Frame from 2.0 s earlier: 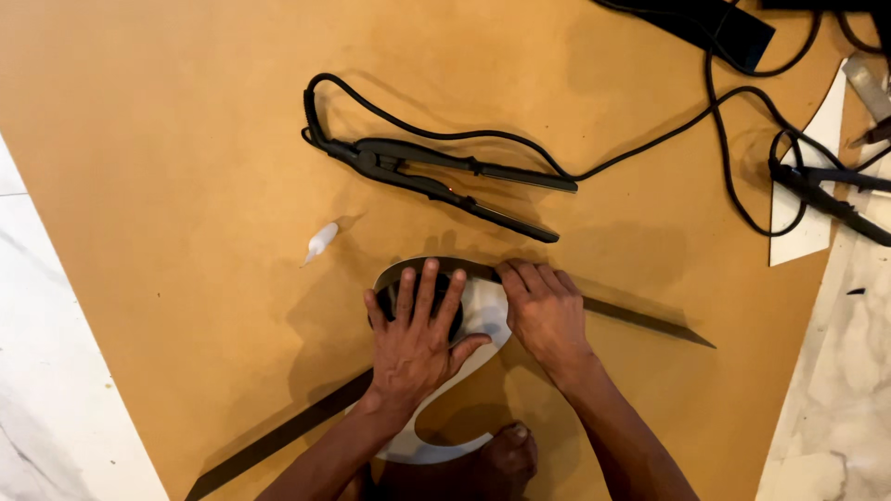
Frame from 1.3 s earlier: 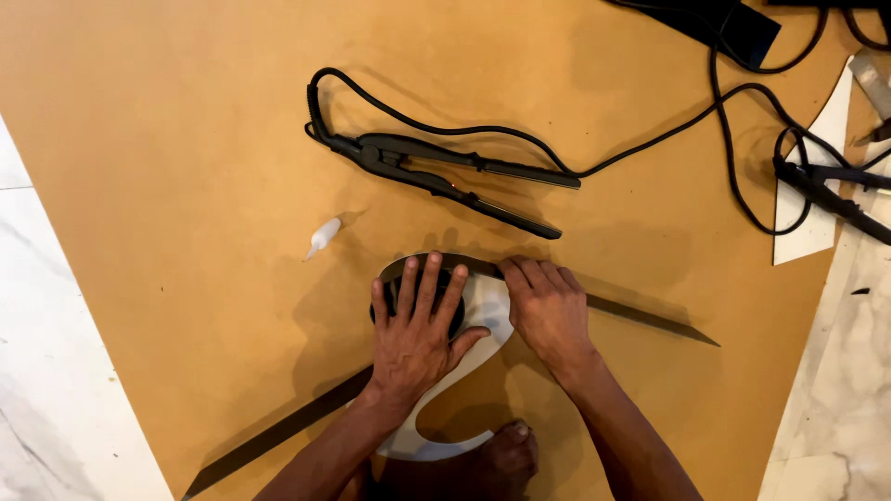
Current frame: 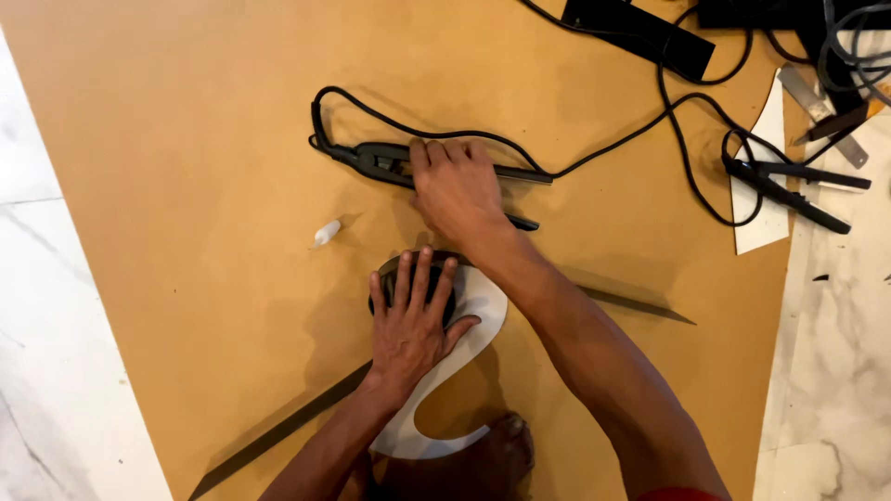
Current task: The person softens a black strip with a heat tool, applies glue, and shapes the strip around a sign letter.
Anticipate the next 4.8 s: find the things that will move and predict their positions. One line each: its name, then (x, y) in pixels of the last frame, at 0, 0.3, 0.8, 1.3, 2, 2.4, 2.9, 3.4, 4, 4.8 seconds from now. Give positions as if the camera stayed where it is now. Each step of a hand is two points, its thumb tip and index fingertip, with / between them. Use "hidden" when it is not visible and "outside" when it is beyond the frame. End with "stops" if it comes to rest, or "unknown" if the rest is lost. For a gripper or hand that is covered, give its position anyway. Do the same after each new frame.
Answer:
large black hair straightener: (432, 173) (477, 178) (558, 343) (501, 310) (506, 304) (501, 294) (498, 302) (498, 308) stops
long black strip: (478, 262) (482, 265) (461, 258) (454, 253) (451, 260) (439, 268) (434, 271) (434, 275) (439, 261) (439, 263)
left hand: (480, 315)/(454, 259) (478, 315)/(452, 259) (475, 316)/(447, 257) (476, 312)/(445, 255) (478, 317)/(444, 259) (455, 342)/(410, 277) (399, 396)/(367, 317) (381, 400)/(369, 314) (394, 392)/(382, 312) (403, 379)/(383, 297)
right hand: (419, 192)/(418, 145) (469, 220)/(476, 147) (505, 346)/(537, 292) (472, 314)/(480, 276) (474, 306)/(481, 281) (480, 312)/(489, 278) (474, 318)/(488, 286) (474, 322)/(496, 286) (467, 323)/(486, 293) (466, 324)/(488, 287)

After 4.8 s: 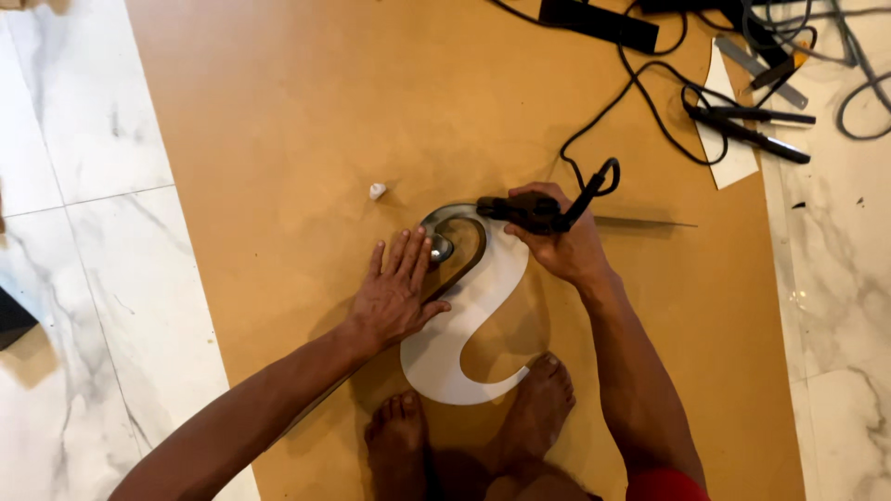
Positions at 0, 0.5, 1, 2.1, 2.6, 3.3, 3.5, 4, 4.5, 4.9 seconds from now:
left hand: (452, 309)/(429, 240) (464, 291)/(436, 225) (490, 269)/(460, 204) stops

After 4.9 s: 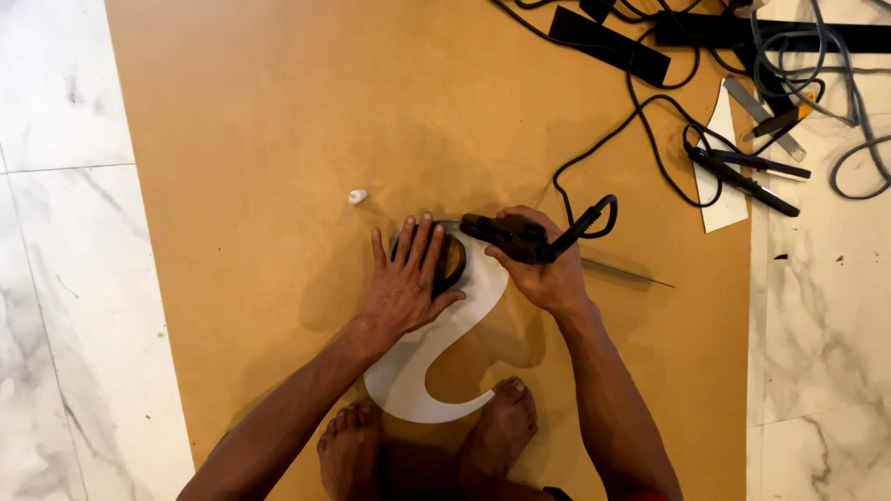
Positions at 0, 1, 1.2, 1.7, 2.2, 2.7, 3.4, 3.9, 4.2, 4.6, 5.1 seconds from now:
large black hair straightener: (510, 237) (498, 244) (499, 237) (500, 238) (499, 242) (501, 233) (517, 247) (520, 247) (522, 248) (524, 250) (531, 247)
left hand: (466, 293)/(442, 225) (446, 285)/(433, 226) (446, 286)/(433, 225) (473, 281)/(447, 217) (469, 273)/(446, 215) stops
right hand: (489, 246)/(507, 212) (477, 253)/(493, 218) (479, 246)/(494, 211) (485, 244)/(490, 207) (483, 243)/(490, 205) (485, 223)/(491, 199) (494, 255)/(509, 215) (503, 249)/(511, 214) (502, 244)/(511, 211) (504, 246)/(515, 212) (498, 245)/(523, 212)

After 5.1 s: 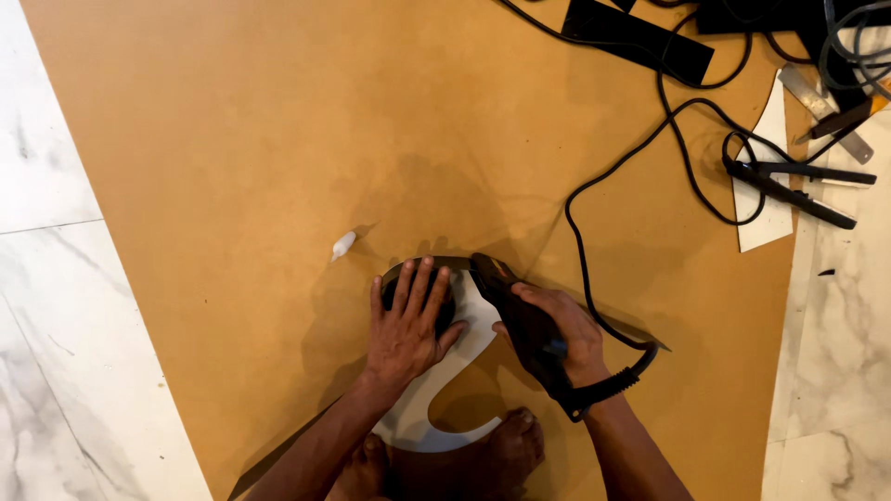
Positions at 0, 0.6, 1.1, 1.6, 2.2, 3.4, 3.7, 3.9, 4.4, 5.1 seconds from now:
large black hair straightener: (529, 328) (530, 329) (531, 330) (529, 333) (526, 332) (539, 336) (538, 337) (538, 337) (559, 342) (481, 168)
long black strip: (465, 263) (464, 263) (466, 263) (466, 263) (468, 266) (474, 267) (475, 267) (476, 266) (479, 268) (490, 278)
right hand: (492, 322)/(520, 286) (506, 318)/(518, 286) (504, 314)/(526, 288) (499, 323)/(522, 295) (502, 321)/(523, 292) (511, 321)/(541, 300) (512, 321)/(541, 301) (513, 327)/(536, 301) (523, 332)/(549, 296) (466, 202)/(467, 162)

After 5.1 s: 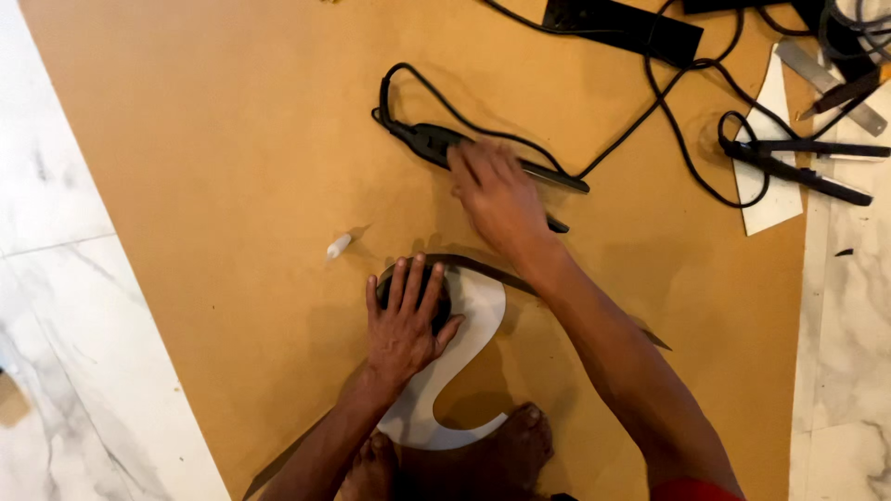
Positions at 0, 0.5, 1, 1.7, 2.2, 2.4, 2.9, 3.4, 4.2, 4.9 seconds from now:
left hand: (461, 313)/(443, 265) (463, 313)/(444, 263) (466, 312)/(446, 263) (466, 312)/(445, 262) (466, 312)/(446, 262) (467, 311)/(447, 262) (456, 303)/(441, 257) (445, 264)/(441, 232) (439, 264)/(435, 261) (439, 263)/(437, 261)
right hand: (456, 194)/(453, 154) (509, 286)/(509, 268) (517, 282)/(513, 278) stops

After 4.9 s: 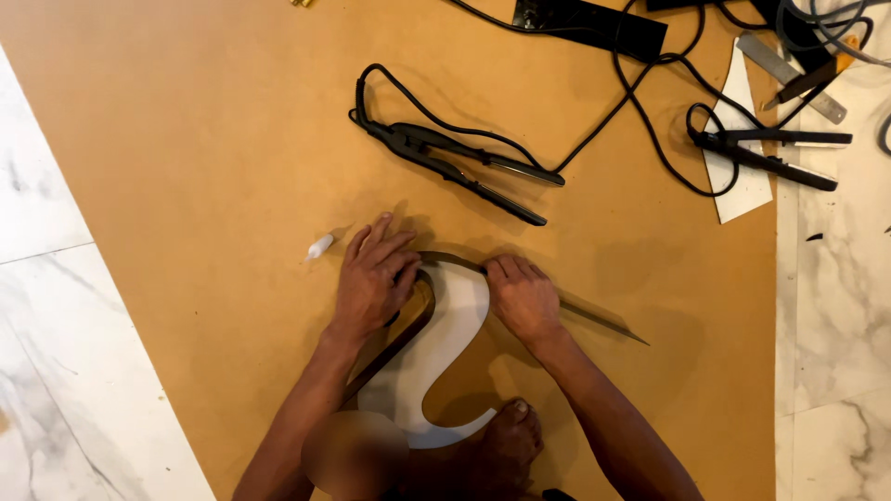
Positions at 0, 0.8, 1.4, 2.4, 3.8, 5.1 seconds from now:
left hand: (419, 261)/(417, 259) (442, 263)/(439, 258) (462, 265)/(460, 260) (452, 291)/(456, 211) (495, 334)/(453, 283) (489, 327)/(452, 291)

